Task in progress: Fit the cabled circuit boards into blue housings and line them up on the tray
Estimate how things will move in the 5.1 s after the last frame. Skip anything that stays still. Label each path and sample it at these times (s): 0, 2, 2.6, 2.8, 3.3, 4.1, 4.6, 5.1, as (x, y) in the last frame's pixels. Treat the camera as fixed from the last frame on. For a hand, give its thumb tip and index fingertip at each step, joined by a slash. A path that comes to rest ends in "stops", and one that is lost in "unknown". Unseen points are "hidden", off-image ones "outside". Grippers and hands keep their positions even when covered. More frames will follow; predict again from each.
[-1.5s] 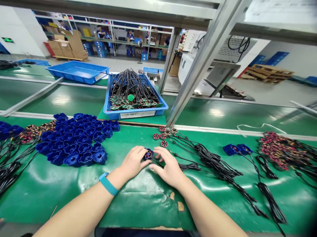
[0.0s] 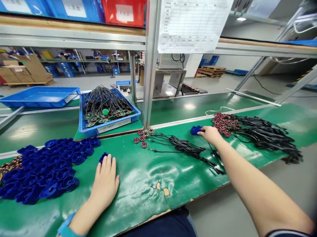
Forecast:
blue plastic housing: (104, 158) (110, 149) stops
round circuit board with black cable: (144, 144) hidden (134, 160) (133, 156) (129, 161) (127, 163) (125, 161) (128, 164)
left hand: (117, 174)/(115, 159) (127, 166)/(122, 158) (127, 163)/(123, 155) (125, 163)/(120, 152) (128, 169)/(123, 152) (126, 168)/(127, 162) (125, 166)/(125, 160) (131, 171)/(127, 162)

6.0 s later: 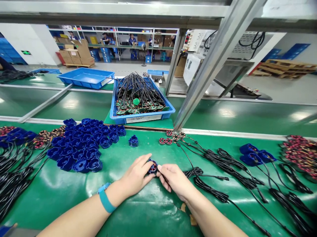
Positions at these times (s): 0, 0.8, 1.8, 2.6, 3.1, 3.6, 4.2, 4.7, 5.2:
blue plastic housing: (152, 167) (152, 169) (155, 166) (151, 164) (188, 172) (214, 153) (231, 141) stops
blue plastic housing: (133, 141) (133, 141) (133, 141) (133, 141) (134, 139) (137, 145) (140, 150) (141, 151) (145, 155)
round circuit board with black cable: (153, 168) (152, 169) (155, 166) (151, 165) (191, 170) (216, 152) (232, 140) stops
round circuit board with black cable: (162, 141) (162, 141) (162, 141) (162, 141) (162, 141) (162, 141) (162, 141) (171, 136) (162, 146)
left hand: (154, 174)/(154, 166) (156, 176)/(154, 168) (155, 173)/(157, 163) (150, 173)/(150, 161) (146, 161)/(142, 142) (141, 152)/(139, 145) (143, 155)/(140, 143) (141, 156)/(141, 144) (144, 160)/(144, 150)
right hand: (156, 164)/(157, 175) (153, 168)/(160, 179) (157, 164)/(158, 165) (146, 172)/(151, 163) (192, 171)/(185, 165) unknown

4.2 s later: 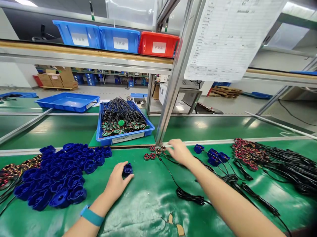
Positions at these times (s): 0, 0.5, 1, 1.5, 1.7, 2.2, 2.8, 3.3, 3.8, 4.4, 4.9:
blue plastic housing: (127, 170) (128, 171) (132, 174) (129, 173) (129, 173) (133, 180) (133, 181) (134, 182) (137, 186) (137, 188) (134, 185)
round circuit board with black cable: (147, 157) (154, 152) (148, 162) (141, 174) (141, 174) (137, 178) (136, 179) (136, 181) (138, 184) (138, 186) (136, 183)
left hand: (131, 174)/(127, 162) (129, 176)/(128, 163) (132, 179)/(131, 168) (129, 178)/(128, 167) (129, 178)/(128, 167) (135, 184)/(135, 172) (135, 185)/(137, 173) (137, 188)/(137, 171) (138, 190)/(136, 167) (138, 193)/(137, 167) (135, 187)/(136, 176)
right hand: (169, 148)/(169, 146) (157, 147)/(157, 144) unknown

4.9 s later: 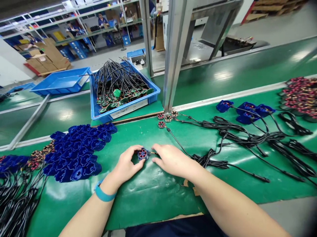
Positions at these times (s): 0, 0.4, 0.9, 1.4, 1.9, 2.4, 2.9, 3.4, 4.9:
blue plastic housing: (143, 155) (139, 151) (138, 150) (141, 156) (140, 157) (135, 158) (131, 159) (131, 159) (136, 158)
round circuit board with black cable: (143, 155) (139, 151) (138, 150) (141, 156) (140, 157) (135, 158) (131, 160) (131, 160) (136, 159)
left hand: (143, 159)/(142, 149) (141, 155)/(142, 149) (142, 154)/(142, 149) (144, 160)/(141, 156) (147, 162)/(146, 151) (148, 160)/(147, 154) (148, 161)/(145, 154) (148, 161)/(145, 155) (149, 162)/(143, 152)
right hand: (153, 158)/(151, 151) (151, 153)/(151, 153) (149, 151)/(147, 149) (151, 147)/(151, 148) (151, 149)/(154, 155) (143, 153)/(150, 160) (142, 155)/(148, 163) (142, 154)/(150, 164) (145, 153)/(148, 154)

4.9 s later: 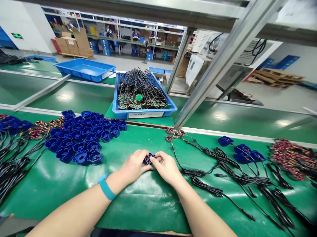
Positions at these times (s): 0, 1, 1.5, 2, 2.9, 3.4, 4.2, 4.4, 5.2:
blue plastic housing: (149, 159) (163, 170) (267, 126) (245, 131) (219, 138) stops
blue plastic housing: hidden hidden hidden (136, 141) (142, 145) (143, 150) (147, 154) (147, 155) (144, 153)
round circuit board with black cable: (149, 159) (165, 166) (271, 124) (248, 130) (220, 138) stops
round circuit board with black cable: (169, 138) (169, 138) (169, 138) (169, 138) (153, 151) (154, 150) (147, 154) (147, 155) (144, 154)
left hand: (152, 168)/(150, 156) (151, 169)/(148, 145) (130, 140)/(124, 130) (142, 152)/(146, 143) (144, 151)/(141, 135) (146, 157)/(146, 143) (147, 159)/(150, 148) (148, 160)/(151, 150) (146, 158)/(146, 153)
right hand: (151, 158)/(153, 160) (161, 169)/(163, 163) (266, 124)/(270, 120) (215, 133)/(214, 131) (152, 154)/(153, 147) (153, 154)/(156, 147) (150, 157)/(148, 152) (150, 156)/(149, 153) (156, 157)/(155, 157)

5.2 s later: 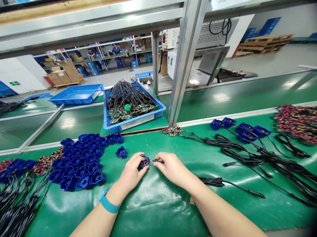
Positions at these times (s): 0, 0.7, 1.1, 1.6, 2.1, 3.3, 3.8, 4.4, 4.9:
blue plastic housing: (144, 162) (148, 166) (149, 162) (149, 164) (149, 164) (150, 165) (152, 163) (150, 162) (155, 161)
round circuit board with black cable: (145, 163) (149, 166) (149, 162) (149, 165) (149, 164) (150, 165) (151, 164) (150, 162) (156, 159)
left hand: (147, 166)/(145, 161) (150, 171)/(151, 162) (150, 169)/(150, 158) (153, 171)/(152, 160) (149, 167)/(153, 163) (152, 170)/(152, 162) (154, 167)/(153, 165) (151, 167)/(150, 158) (141, 161)/(141, 148)
right hand: (155, 163)/(155, 163) (154, 160)/(160, 171) (152, 157)/(155, 168) (150, 159)/(155, 168) (149, 162)/(154, 169) (152, 162)/(152, 161) (154, 160)/(153, 161) (149, 171)/(149, 159) (157, 163)/(156, 158)

